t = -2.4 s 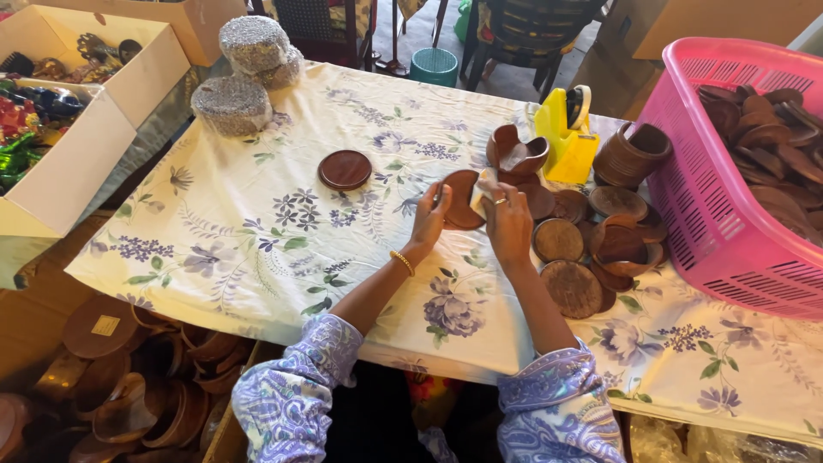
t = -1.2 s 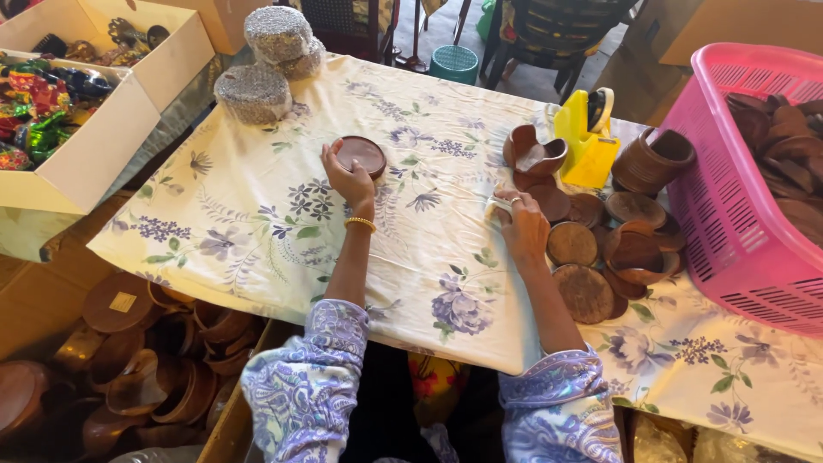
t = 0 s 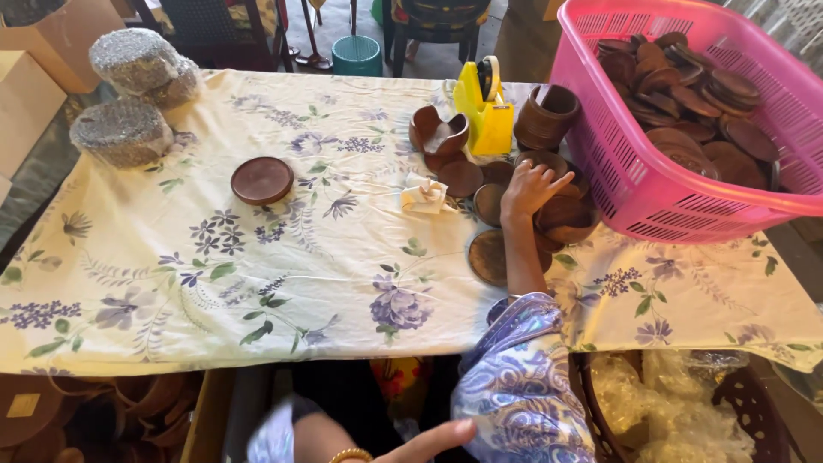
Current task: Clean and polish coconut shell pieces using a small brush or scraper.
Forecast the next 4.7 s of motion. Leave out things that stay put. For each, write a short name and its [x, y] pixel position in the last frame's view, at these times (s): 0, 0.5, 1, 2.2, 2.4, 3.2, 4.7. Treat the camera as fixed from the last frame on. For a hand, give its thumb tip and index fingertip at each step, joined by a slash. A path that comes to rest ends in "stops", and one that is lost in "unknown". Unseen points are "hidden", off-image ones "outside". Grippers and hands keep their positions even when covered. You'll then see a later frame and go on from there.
brown wooden coaster: [541, 166] [519, 156] [403, 186] [342, 185] [347, 187] [338, 191] [353, 190]
small cream polishing cloth: [426, 195] [426, 195] [426, 195] [401, 192] [400, 193] [399, 200] [433, 182]
left hand: outside/[564, 453] outside/[604, 408] unknown
right hand: [530, 168]/[531, 169] [526, 162]/[528, 152] [423, 190]/[419, 172] [415, 213]/[421, 190] [428, 212]/[425, 193] [413, 196]/[410, 175] [440, 183]/[450, 166]

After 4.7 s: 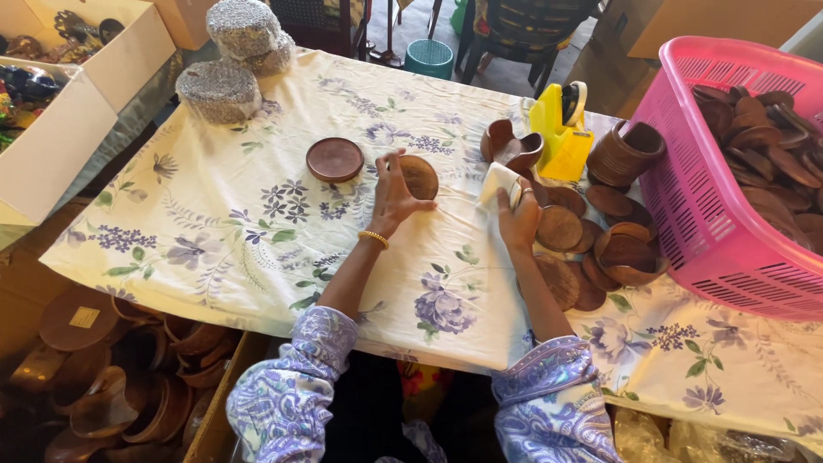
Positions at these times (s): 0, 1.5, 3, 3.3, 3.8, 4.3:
brown wooden coaster: [414, 179] [466, 201] [460, 204] [463, 201] [459, 201] [456, 204]
small cream polishing cloth: [498, 185] [480, 170] [470, 175] [484, 181] [476, 183] [473, 181]
left hand: [437, 203]/[405, 154] [468, 216]/[461, 193] [464, 211]/[460, 205] [466, 212]/[466, 192] [464, 213]/[462, 203] [463, 210]/[456, 200]
right hand: [500, 188]/[514, 173] [478, 185]/[472, 168] [474, 195]/[463, 175] [486, 193]/[489, 168] [475, 189]/[472, 171] [471, 204]/[459, 188]

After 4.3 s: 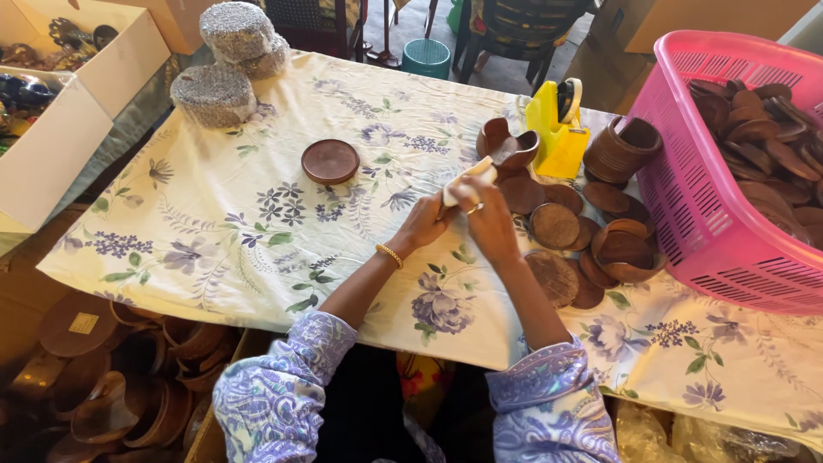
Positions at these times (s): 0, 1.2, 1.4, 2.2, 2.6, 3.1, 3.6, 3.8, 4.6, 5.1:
small cream polishing cloth: [469, 180] [486, 184] [479, 186] [448, 185] [485, 186] [483, 181] [459, 174] [483, 183] [477, 180] [450, 183]
right hand: [468, 204]/[455, 188] [483, 189]/[481, 175] [478, 196]/[472, 175] [456, 209]/[439, 182] [482, 190]/[481, 180] [482, 189]/[483, 166] [464, 201]/[447, 173] [483, 185]/[478, 171] [483, 190]/[480, 173] [453, 215]/[436, 187]

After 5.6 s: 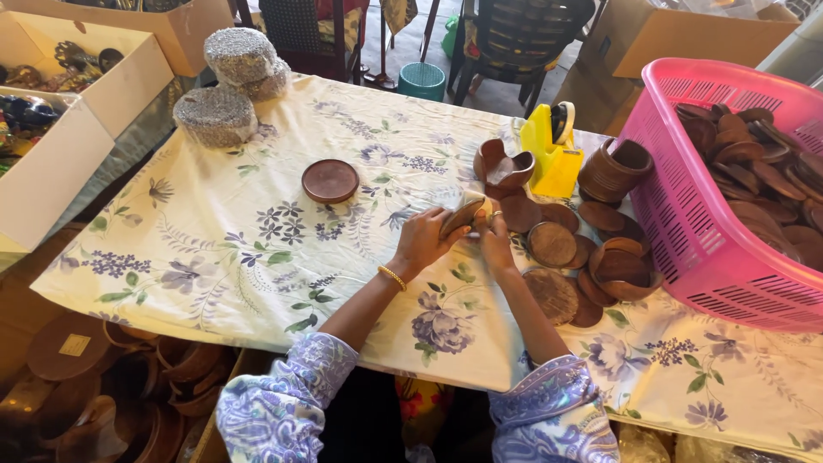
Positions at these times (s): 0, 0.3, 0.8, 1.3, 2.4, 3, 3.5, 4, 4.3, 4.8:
brown wooden coaster: [462, 216] [452, 225] [457, 218] [463, 213] [448, 219] [448, 223] [454, 217] [457, 218] [446, 227] [456, 217]
small cream polishing cloth: [484, 206] [466, 198] [471, 186] [486, 200] [461, 185] [456, 200] [477, 204] [477, 203] [449, 200] [478, 202]
left hand: [467, 228]/[456, 220] [457, 231]/[455, 227] [459, 226]/[450, 225] [460, 225]/[453, 221] [454, 231]/[445, 232] [455, 232]/[444, 233] [461, 232]/[453, 228] [459, 228]/[455, 225] [455, 230]/[447, 230] [462, 232]/[454, 227]
right hand: [480, 209]/[476, 201] [467, 228]/[452, 201] [473, 220]/[467, 190] [485, 203]/[482, 189] [461, 211]/[456, 184] [467, 223]/[451, 199] [477, 213]/[474, 194] [478, 218]/[479, 191] [463, 225]/[442, 203] [476, 214]/[476, 193]

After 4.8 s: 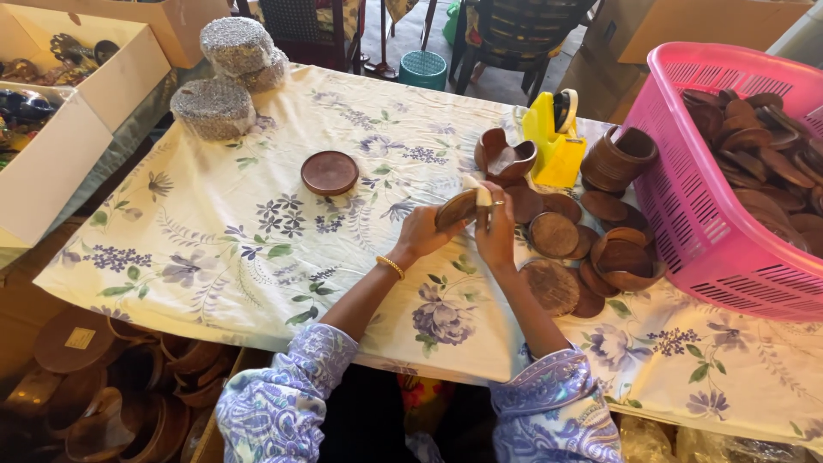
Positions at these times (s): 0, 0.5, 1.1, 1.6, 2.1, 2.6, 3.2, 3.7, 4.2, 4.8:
small cream polishing cloth: [480, 193] [470, 184] [475, 187] [461, 189] [487, 200] [478, 193] [482, 192] [461, 191] [467, 188] [484, 198]
left hand: [463, 224]/[454, 219] [464, 221]/[452, 221] [462, 221]/[446, 222] [455, 226]/[446, 224] [463, 216]/[454, 207] [463, 218]/[452, 218] [464, 218]/[454, 217] [453, 228]/[445, 227] [461, 225]/[451, 226] [464, 217]/[450, 197]
right hand: [478, 206]/[477, 184] [470, 210]/[472, 177] [466, 212]/[467, 181] [465, 222]/[443, 193] [480, 203]/[479, 191] [478, 204]/[479, 180] [479, 200]/[478, 188] [461, 220]/[445, 200] [470, 214]/[457, 185] [481, 202]/[483, 187]

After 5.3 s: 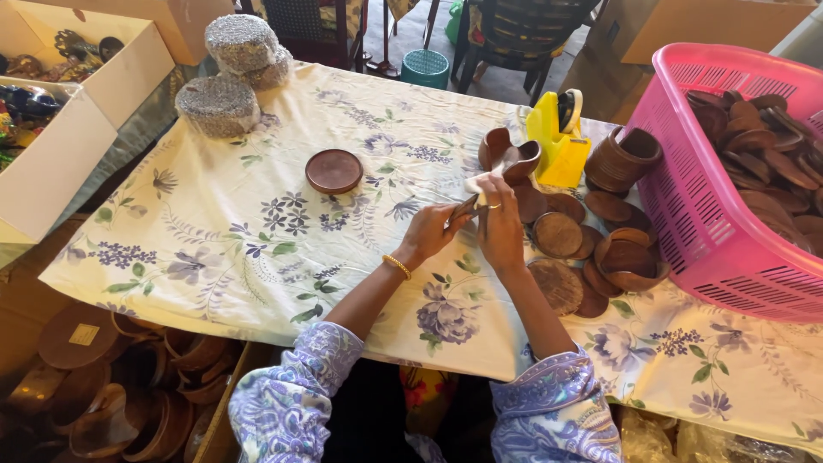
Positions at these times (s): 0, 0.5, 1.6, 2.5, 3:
small cream polishing cloth: [484, 184] [471, 183] [478, 183] [445, 194] [478, 196]
right hand: [483, 210]/[481, 180] [469, 206]/[461, 183] [476, 204]/[478, 177] [442, 224]/[450, 207] [484, 207]/[484, 182]

